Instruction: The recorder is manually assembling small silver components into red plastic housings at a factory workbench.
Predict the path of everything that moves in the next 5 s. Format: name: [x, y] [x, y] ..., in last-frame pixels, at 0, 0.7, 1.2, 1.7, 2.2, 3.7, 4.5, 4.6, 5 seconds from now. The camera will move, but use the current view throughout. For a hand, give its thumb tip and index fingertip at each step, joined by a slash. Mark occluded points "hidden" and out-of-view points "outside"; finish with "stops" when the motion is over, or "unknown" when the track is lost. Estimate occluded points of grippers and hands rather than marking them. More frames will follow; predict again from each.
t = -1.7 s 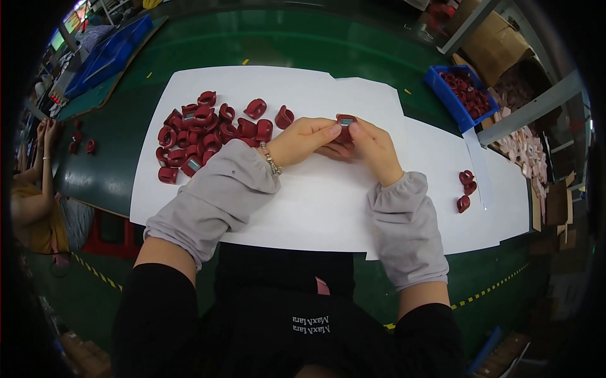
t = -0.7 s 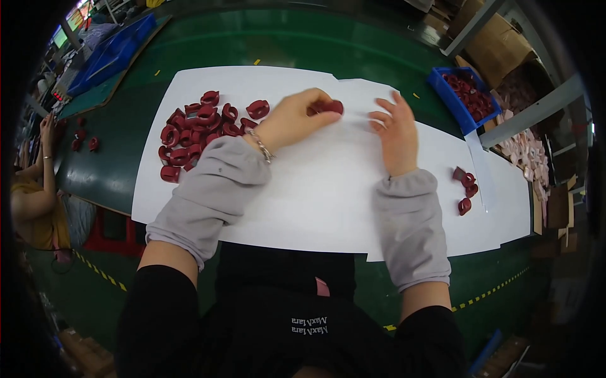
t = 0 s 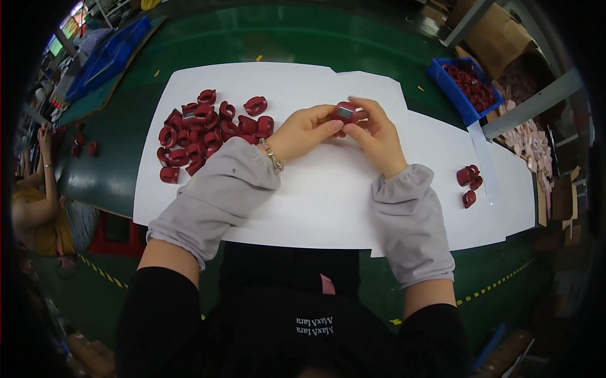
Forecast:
red ring-shaped counter: [256, 106] [256, 106] [256, 106] [256, 106] [256, 106] [354, 110] stops
left hand: [338, 124]/[348, 114] [337, 128]/[347, 117] [340, 131]/[351, 121] [345, 128]/[351, 121] [336, 111]/[335, 113] [347, 128]/[351, 116] [344, 121]/[349, 110] [345, 121]/[352, 111] [348, 119]/[355, 109]
right hand: [350, 126]/[349, 107] [348, 132]/[346, 106] [353, 130]/[350, 108] [357, 131]/[354, 109] [438, 92]/[433, 87] [361, 120]/[359, 99] [353, 122]/[354, 100] stops

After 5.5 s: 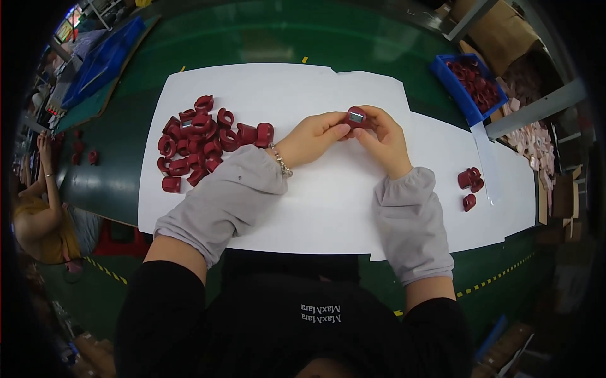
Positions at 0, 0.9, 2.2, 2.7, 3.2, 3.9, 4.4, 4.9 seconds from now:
red ring-shaped counter: [356, 117] [350, 121] [356, 122] [359, 123] [369, 128] [357, 127] [358, 121] [354, 125]
left hand: [345, 129]/[355, 119] [344, 140]/[352, 126] [352, 137]/[358, 130] [357, 134]/[359, 133] [366, 141]/[370, 135] [344, 140]/[354, 130] stops
right hand: [357, 132]/[355, 110] [353, 138]/[352, 115] [361, 137]/[359, 115] [365, 134]/[362, 112] [371, 137]/[369, 117] [358, 142]/[353, 120] [358, 139]/[356, 111] [356, 142]/[354, 114]

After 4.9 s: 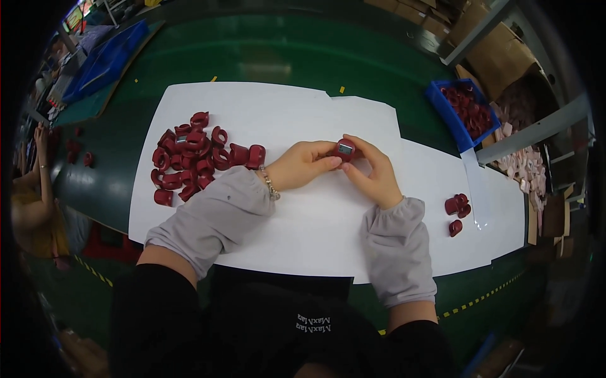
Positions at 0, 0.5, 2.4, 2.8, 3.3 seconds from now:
red ring-shaped counter: [345, 150] [347, 149] [347, 152] [435, 141] [458, 169]
left hand: [337, 161]/[347, 151] [337, 160]/[348, 151] [336, 157]/[345, 157] [331, 139]/[334, 137] [346, 138]/[349, 132]
right hand: [346, 166]/[346, 138] [348, 166]/[347, 137] [340, 165]/[343, 146] [412, 136]/[402, 127] [355, 153]/[352, 155]

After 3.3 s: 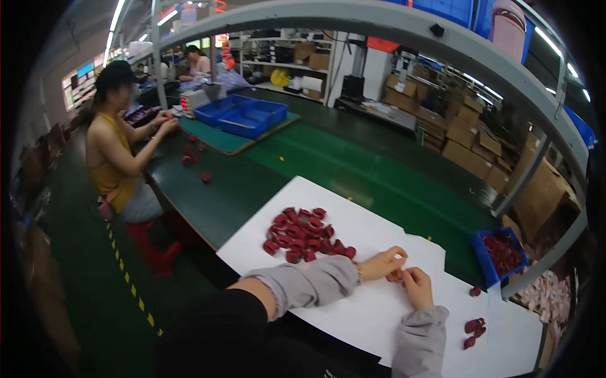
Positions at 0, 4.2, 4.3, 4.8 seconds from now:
left hand: [402, 261]/[405, 258] [363, 235]/[358, 196] [370, 238]/[370, 204] [373, 201]/[374, 173]

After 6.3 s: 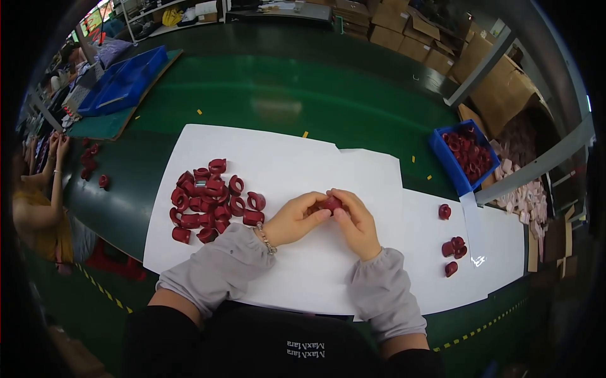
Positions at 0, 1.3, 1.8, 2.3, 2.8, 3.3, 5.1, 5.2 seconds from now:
red ring-shaped counter: [256, 200] [256, 200] [256, 200] [256, 200] [256, 200] [288, 178] [334, 207] [333, 207]
left hand: [325, 215]/[330, 201] [325, 218]/[336, 206] [323, 218]/[334, 209] [325, 220]/[333, 212] [321, 212]/[322, 204] [291, 184]/[298, 175] [327, 219]/[339, 212] [326, 218]/[338, 211]
right hand: [334, 214]/[337, 190] [334, 220]/[335, 193] [333, 221]/[334, 196] [333, 223]/[334, 200] [391, 189]/[392, 171] [339, 212]/[336, 199] [337, 224]/[337, 195] [336, 225]/[337, 195]

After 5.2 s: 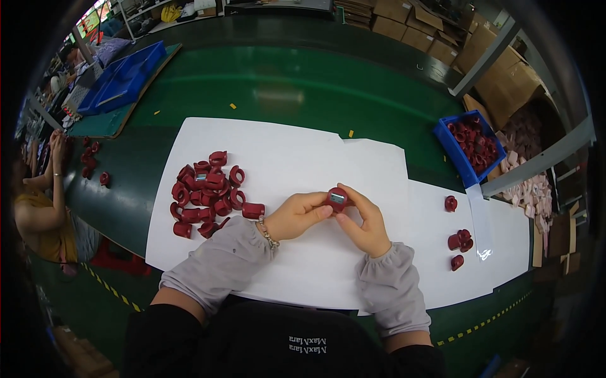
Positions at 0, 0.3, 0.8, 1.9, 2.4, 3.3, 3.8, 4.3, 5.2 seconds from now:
red ring-shaped counter: [337, 198] [338, 200] [339, 200] [339, 198] [340, 199] [344, 201] [349, 207] hidden hidden
red ring-shaped counter: [253, 211] [253, 211] [253, 211] [253, 211] [253, 211] [253, 211] [253, 211] [258, 211] [332, 204]
left hand: [330, 210]/[342, 203] [330, 211]/[343, 203] [329, 207]/[342, 204] [329, 200]/[342, 205] [330, 202]/[343, 206] [333, 207]/[339, 204] [334, 205]/[336, 201] [258, 218]/[259, 205] [323, 217]/[331, 205]
right hand: [340, 217]/[340, 185] [340, 216]/[340, 186] [340, 214]/[339, 191] [335, 214]/[338, 191] [336, 214]/[338, 193] [339, 215]/[338, 194] [351, 212]/[347, 201] [385, 183]/[381, 167] [331, 221]/[336, 194]

